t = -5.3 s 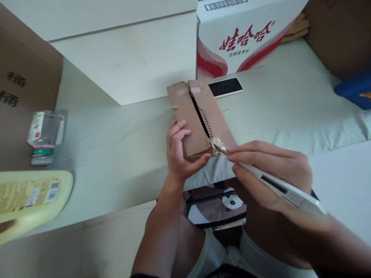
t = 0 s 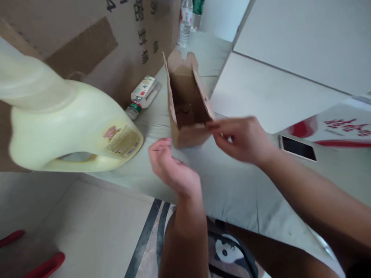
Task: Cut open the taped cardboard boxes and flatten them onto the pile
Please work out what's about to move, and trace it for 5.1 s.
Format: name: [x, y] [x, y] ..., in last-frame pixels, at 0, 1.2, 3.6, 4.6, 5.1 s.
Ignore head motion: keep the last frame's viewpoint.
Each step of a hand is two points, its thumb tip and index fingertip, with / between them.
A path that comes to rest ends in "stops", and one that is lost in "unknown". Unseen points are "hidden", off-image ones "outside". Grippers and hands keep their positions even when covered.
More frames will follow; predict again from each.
small taped cardboard box: [187, 100] [243, 124] [366, 195] [342, 193] [340, 185]
white utility knife: [322, 243] [311, 211] outside outside outside
left hand: [165, 149]/[168, 147] [226, 133]/[222, 130] [296, 174]/[290, 161] [283, 166]/[270, 153] unknown
right hand: [216, 134]/[211, 143] [299, 205]/[293, 199] outside unknown

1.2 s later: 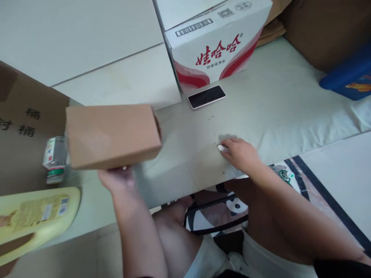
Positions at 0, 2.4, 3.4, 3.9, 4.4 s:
small taped cardboard box: [113, 137] [157, 152] [169, 151] [168, 144] [167, 138]
white utility knife: [226, 151] [223, 132] [218, 133] [218, 134] [232, 138]
left hand: [103, 156]/[110, 150] [162, 148]/[162, 137] [149, 151]/[151, 140] unknown
right hand: [223, 150]/[222, 147] [184, 142]/[197, 146] unknown

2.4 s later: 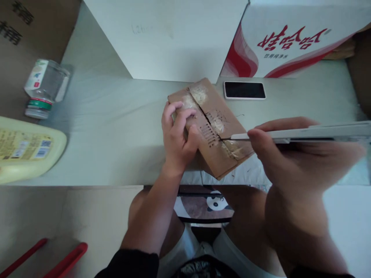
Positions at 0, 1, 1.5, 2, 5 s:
small taped cardboard box: [210, 127] [211, 128] [205, 121] [200, 115] hidden
white utility knife: [301, 135] [252, 134] [244, 133] [253, 143] [253, 143]
left hand: [194, 125]/[195, 113] [177, 122]/[178, 111] unknown

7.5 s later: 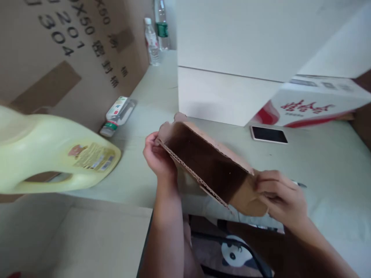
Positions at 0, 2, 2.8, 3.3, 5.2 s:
small taped cardboard box: [209, 168] [300, 200] [328, 202] outside [278, 196]
white utility knife: [297, 184] [297, 184] [280, 177] outside [328, 178]
left hand: [146, 142]/[157, 139] [244, 196]/[235, 191] [289, 207]/[274, 188] [345, 229]/[329, 209] [245, 185]/[237, 180]
right hand: [254, 185]/[259, 192] [324, 214]/[310, 204] [283, 181]/[278, 176] outside [315, 184]/[305, 173]

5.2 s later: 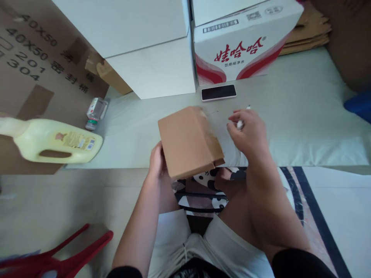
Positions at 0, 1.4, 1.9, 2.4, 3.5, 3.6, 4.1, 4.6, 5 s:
small taped cardboard box: [189, 143] [186, 130] [185, 150] [177, 154] outside outside hidden hidden hidden
small taped cardboard box: [113, 76] [113, 76] [113, 76] [113, 76] [113, 76] [113, 76] [113, 76] [106, 83] [119, 85]
white utility knife: [242, 120] [227, 125] stops
left hand: [165, 140]/[170, 140] [151, 136]/[161, 138] unknown
right hand: [227, 127]/[223, 120] [208, 131]/[215, 137] [214, 139]/[218, 149] [210, 136]/[211, 142] outside outside [166, 106]/[169, 103] [99, 94]/[86, 80] [121, 114]/[119, 109]

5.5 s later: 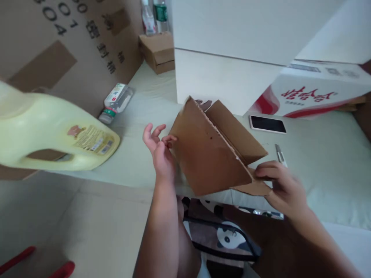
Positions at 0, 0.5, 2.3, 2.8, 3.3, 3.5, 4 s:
small taped cardboard box: [213, 151] [239, 171] [219, 146] [227, 144] [227, 159] [233, 148] [232, 149]
left hand: [158, 138]/[154, 125] [177, 130]/[200, 147] unknown
right hand: [258, 180]/[255, 181] [312, 181]/[308, 170] [272, 187]/[277, 158] [267, 193]/[275, 151] [270, 188]/[272, 157] [267, 176]/[259, 152] [265, 174]/[256, 153]

